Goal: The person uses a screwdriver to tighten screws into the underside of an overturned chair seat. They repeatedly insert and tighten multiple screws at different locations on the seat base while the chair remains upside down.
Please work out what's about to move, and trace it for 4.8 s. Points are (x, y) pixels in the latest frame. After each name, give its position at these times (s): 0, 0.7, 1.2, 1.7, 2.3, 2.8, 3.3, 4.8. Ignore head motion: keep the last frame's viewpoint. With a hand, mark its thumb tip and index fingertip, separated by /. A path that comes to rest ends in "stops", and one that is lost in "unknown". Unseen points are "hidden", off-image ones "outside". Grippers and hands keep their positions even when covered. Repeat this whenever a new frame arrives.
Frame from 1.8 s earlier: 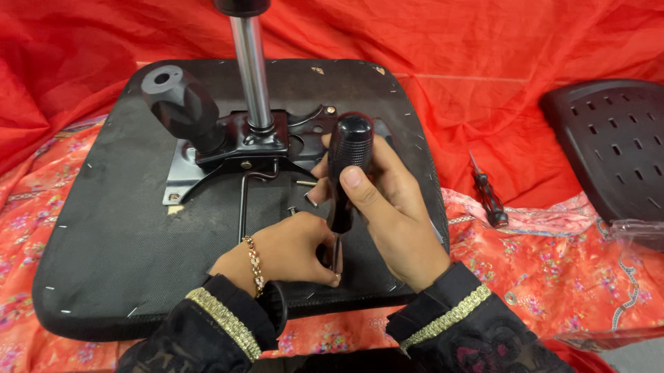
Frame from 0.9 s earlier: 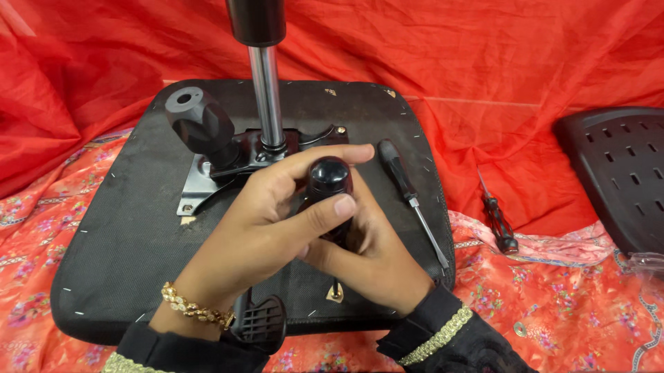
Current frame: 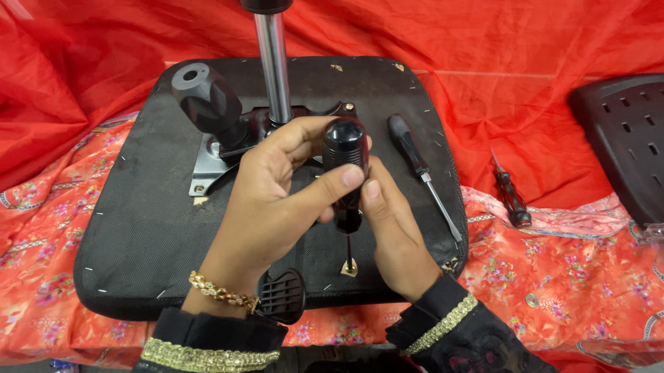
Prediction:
large black-handled screwdriver: (347, 181) (342, 191) (375, 199) (372, 209) (390, 231) (389, 229) (370, 223) (371, 189)
left hand: (355, 174)/(352, 126) (369, 203)/(364, 123) (415, 213)/(401, 149) (430, 213)/(392, 154) (447, 241)/(423, 179) (415, 270)/(426, 181) (417, 245)/(410, 164) (384, 208)/(374, 138)
right hand: (373, 188)/(340, 168) (331, 230)/(329, 185) (354, 229)/(351, 202) (355, 243)/(365, 216) (354, 261)/(354, 228) (364, 261)/(363, 218) (359, 262)/(362, 209) (355, 236)/(351, 186)

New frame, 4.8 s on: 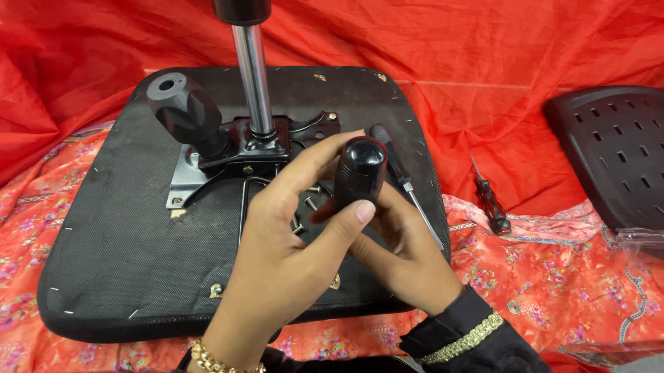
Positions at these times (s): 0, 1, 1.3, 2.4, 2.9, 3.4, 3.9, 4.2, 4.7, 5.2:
large black-handled screwdriver: (356, 192) (352, 199) (348, 190) (357, 193) (356, 200) (358, 190) (359, 183) (347, 181) (344, 178) (343, 190)
left hand: (368, 210)/(358, 139) (391, 218)/(365, 151) (370, 204)/(343, 140) (371, 205)/(368, 138) (379, 215)/(375, 143) (383, 199)/(374, 137) (379, 192)/(373, 128) (384, 179)/(354, 115) (367, 173)/(350, 117) (368, 197)/(365, 130)
right hand: (339, 239)/(336, 188) (346, 237)/(348, 168) (344, 230)/(343, 167) (344, 232)/(351, 176) (345, 230)/(357, 176) (343, 225)/(363, 162) (342, 221)/(356, 156) (338, 221)/(345, 164) (361, 197)/(352, 160) (335, 231)/(351, 158)

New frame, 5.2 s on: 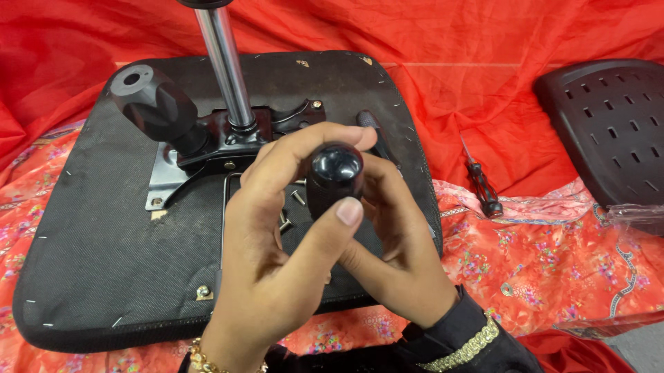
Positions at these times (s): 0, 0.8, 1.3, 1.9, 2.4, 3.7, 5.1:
large black-handled screwdriver: (332, 195) (340, 188) (335, 193) (334, 195) (331, 189) (337, 195) (348, 202)
left hand: (360, 205)/(352, 129) (364, 193)/(340, 125) (364, 200)/(337, 135) (359, 197)/(342, 128) (361, 198)/(336, 113) (381, 208)/(347, 139) (373, 215)/(340, 137)
right hand: (326, 238)/(339, 157) (343, 234)/(342, 169) (358, 227)/(348, 172) (335, 231)/(340, 163) (332, 236)/(360, 153) (339, 228)/(369, 161) (335, 262)/(351, 151)

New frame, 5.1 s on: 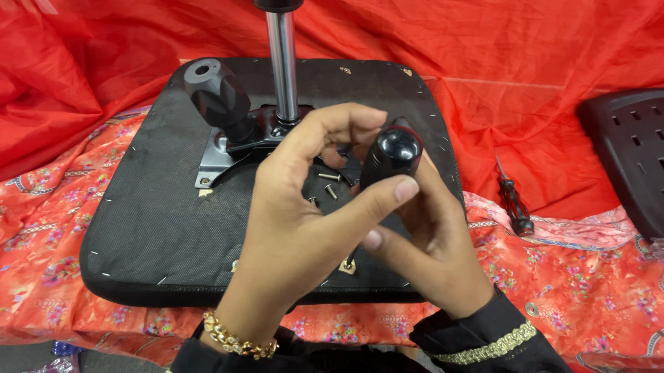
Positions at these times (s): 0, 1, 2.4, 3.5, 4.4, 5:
large black-handled screwdriver: (383, 178) (382, 182) (376, 172) (349, 178) (359, 171) (357, 170)
left hand: (405, 186)/(383, 120) (413, 189)/(392, 118) (419, 172)/(403, 88) (422, 169)/(379, 105) (437, 154)/(401, 126) (415, 174)/(390, 125)
right hand: (366, 232)/(389, 137) (364, 219)/(384, 144) (396, 191)/(386, 146) (354, 214)/(357, 157) (351, 215)/(364, 149) (338, 226)/(355, 160)

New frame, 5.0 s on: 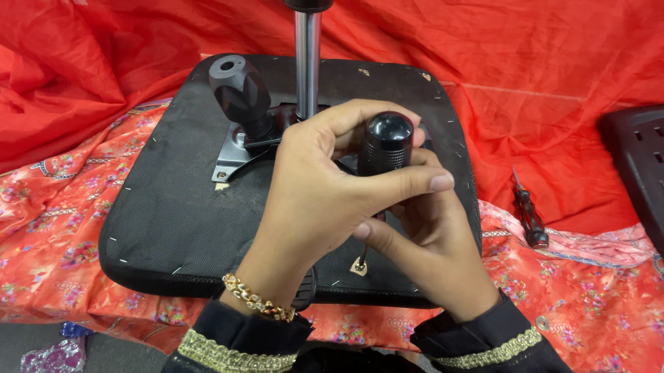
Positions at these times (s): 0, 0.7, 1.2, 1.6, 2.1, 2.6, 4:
large black-handled screwdriver: (381, 171) (399, 178) (398, 165) (409, 170) (425, 178) (424, 176) (378, 167)
left hand: (442, 177)/(418, 128) (444, 191)/(418, 122) (436, 172)/(415, 111) (360, 152)/(393, 151) (350, 268)/(364, 262) (356, 275)/(363, 268) (355, 276)/(363, 263)
right hand: (358, 226)/(378, 161) (373, 216)/(379, 166) (390, 200)/(384, 187) (401, 199)/(419, 137) (397, 190)/(407, 142) (400, 179)/(412, 130) (372, 171)/(368, 139)

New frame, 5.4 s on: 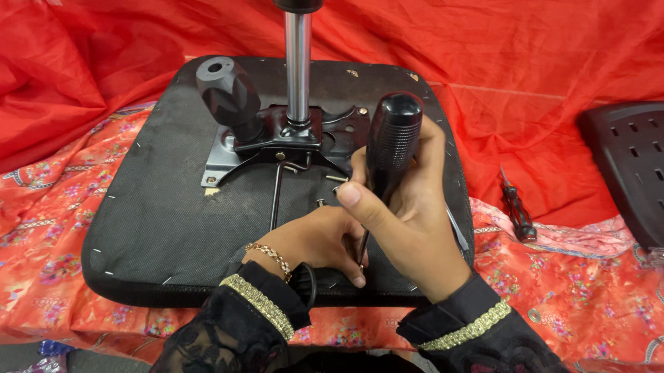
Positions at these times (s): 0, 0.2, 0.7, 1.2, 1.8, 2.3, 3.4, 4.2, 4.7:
large black-handled screwdriver: (387, 168) (393, 167) (393, 170) (368, 172) (363, 175) (365, 166) (396, 168) (384, 167) (403, 174)
left hand: (357, 284)/(361, 267) (356, 282)/(370, 269) (359, 280)/(361, 266) (356, 280)/(369, 268) (358, 286)/(362, 262) (357, 279)/(364, 264) (358, 282)/(347, 260) (355, 275)/(357, 267) (352, 274)/(365, 272)
right hand: (349, 188)/(389, 125) (365, 166)/(400, 124) (357, 173)/(390, 140) (330, 183)/(375, 132) (326, 190)/(370, 139) (354, 174)/(349, 147) (367, 181)/(378, 124) (367, 172)/(388, 138) (373, 161)/(401, 130)

